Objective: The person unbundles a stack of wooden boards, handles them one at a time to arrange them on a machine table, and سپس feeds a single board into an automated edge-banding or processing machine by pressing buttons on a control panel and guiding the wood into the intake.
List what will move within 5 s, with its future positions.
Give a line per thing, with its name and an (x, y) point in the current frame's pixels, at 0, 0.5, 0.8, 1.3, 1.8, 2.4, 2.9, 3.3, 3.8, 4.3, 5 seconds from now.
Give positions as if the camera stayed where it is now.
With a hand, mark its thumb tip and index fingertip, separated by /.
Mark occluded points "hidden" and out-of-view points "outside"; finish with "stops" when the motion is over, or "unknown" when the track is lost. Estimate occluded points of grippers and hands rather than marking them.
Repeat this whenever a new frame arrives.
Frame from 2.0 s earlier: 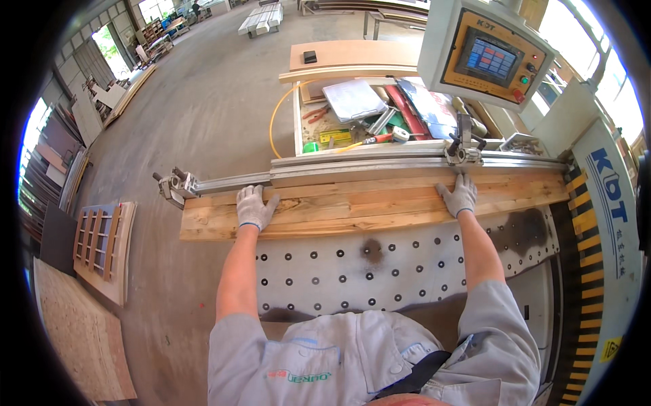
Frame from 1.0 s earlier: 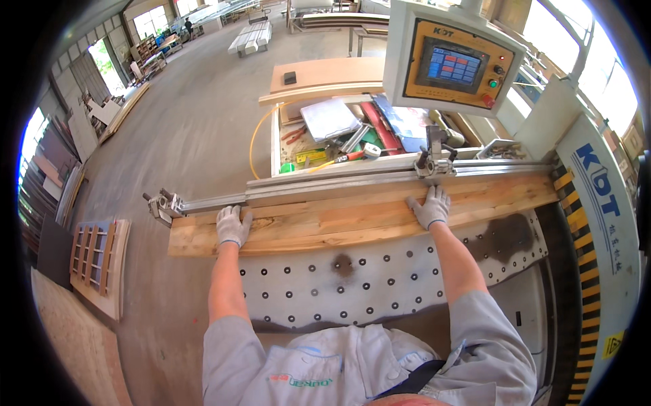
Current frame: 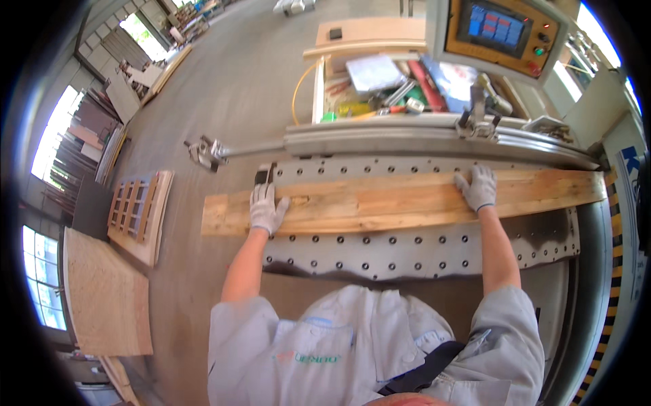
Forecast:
bunch of wooden boards laid side by side: (392, 203) (331, 234) (308, 245) stops
left hand: (285, 199)/(269, 184) (248, 221)/(237, 205) (232, 223)/(224, 211) (302, 172)/(307, 169) (346, 194)/(349, 176) (316, 183)/(326, 181) (250, 149)/(258, 151) (238, 148)/(241, 150) (239, 148)/(242, 150) (241, 148)/(243, 149) (253, 149)/(262, 151)
right hand: (457, 176)/(471, 167) (421, 209)/(440, 198) (400, 219)/(418, 207) (333, 137)/(345, 125) (337, 142)/(340, 124) (338, 138)/(342, 124) (335, 134)/(345, 124) (335, 133)/(345, 125) (336, 133)/(345, 124) (335, 134)/(346, 124) (336, 134)/(347, 139)

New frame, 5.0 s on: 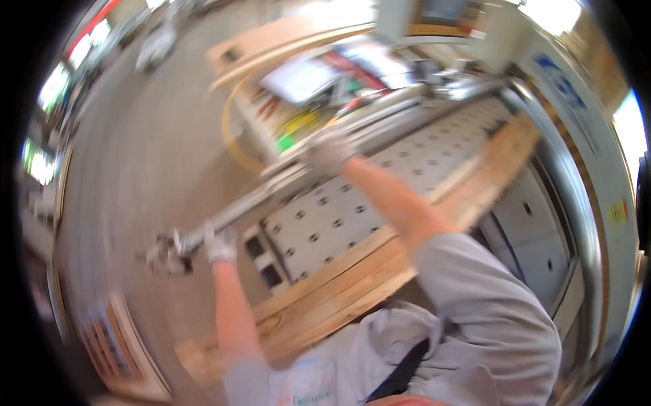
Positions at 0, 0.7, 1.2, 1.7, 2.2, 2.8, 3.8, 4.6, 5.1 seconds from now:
left hand: (227, 202)/(236, 201) (457, 325)/(467, 312) (475, 403)/(487, 394) outside outside unknown
right hand: (331, 147)/(341, 148) (461, 366)/(466, 365) outside outside outside unknown

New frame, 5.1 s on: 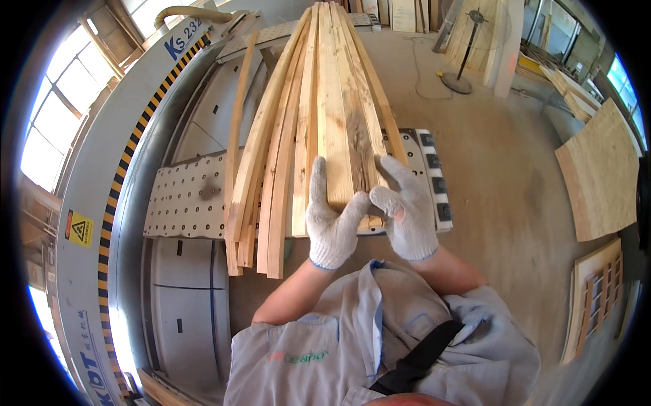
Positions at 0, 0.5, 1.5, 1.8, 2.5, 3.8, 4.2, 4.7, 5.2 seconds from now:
wooden slat with dark bark patch: (351, 107) (373, 117) (343, 161) (378, 109) (391, 103) stops
long pale wooden slat: (333, 107) (351, 112) (351, 112) (351, 112) (351, 112) (344, 102) (344, 110) (336, 73) (279, 74)
long pale wooden slat: hidden hidden hidden hidden hidden (376, 99) (375, 100) (393, 67) (387, 87)
left hand: (361, 194)/(325, 159) (379, 214)/(371, 195) (361, 315)/(362, 276) (411, 233)/(397, 218) (370, 227)/(349, 217) (371, 230)/(353, 217) (370, 222)/(348, 206) (364, 149)/(336, 119) (264, 143)/(268, 137)
right hand: (377, 186)/(383, 156) (409, 217)/(409, 200) (351, 151)/(342, 158) (381, 185)/(385, 180) (404, 172)/(413, 165) (378, 203)/(384, 180) (381, 178)/(387, 161) (413, 113)/(446, 92) (408, 167)/(422, 157)

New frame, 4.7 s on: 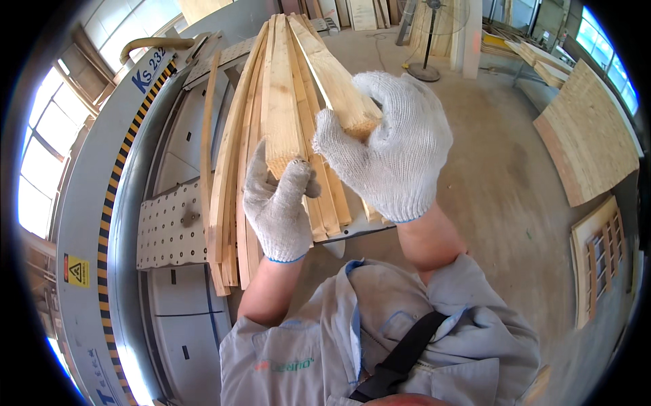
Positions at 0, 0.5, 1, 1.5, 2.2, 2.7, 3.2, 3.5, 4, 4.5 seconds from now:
long pale wooden slat: (282, 86) (228, 98) (313, 108) (319, 97) (322, 59) (316, 105) (302, 131) (313, 149) (383, 286) (476, 396)
long pale wooden slat: (325, 71) (330, 91) (326, 105) (329, 113) (329, 113) (329, 113) (329, 113) (329, 113) hidden hidden
long pale knotty wooden slat: (282, 124) (282, 124) (282, 124) (273, 127) (269, 63) (282, 118) (283, 140) (299, 151) (381, 302) outside
left hand: (300, 159)/(276, 135) (209, 171)/(213, 164) (345, 228)/(334, 205) (310, 212)/(291, 213) (302, 102)/(265, 116) (332, 216)/(307, 200) (328, 235)/(316, 232) (328, 290)/(313, 284) outside outside
right hand: (334, 115)/(359, 85) (360, 167)/(372, 154) (351, 185)/(346, 190) (359, 166)/(348, 171) (367, 70)/(329, 80) (335, 179)/(330, 179) (320, 224)/(318, 225) (334, 269)/(332, 274) (336, 138)/(317, 144) (405, 332)/(377, 338)

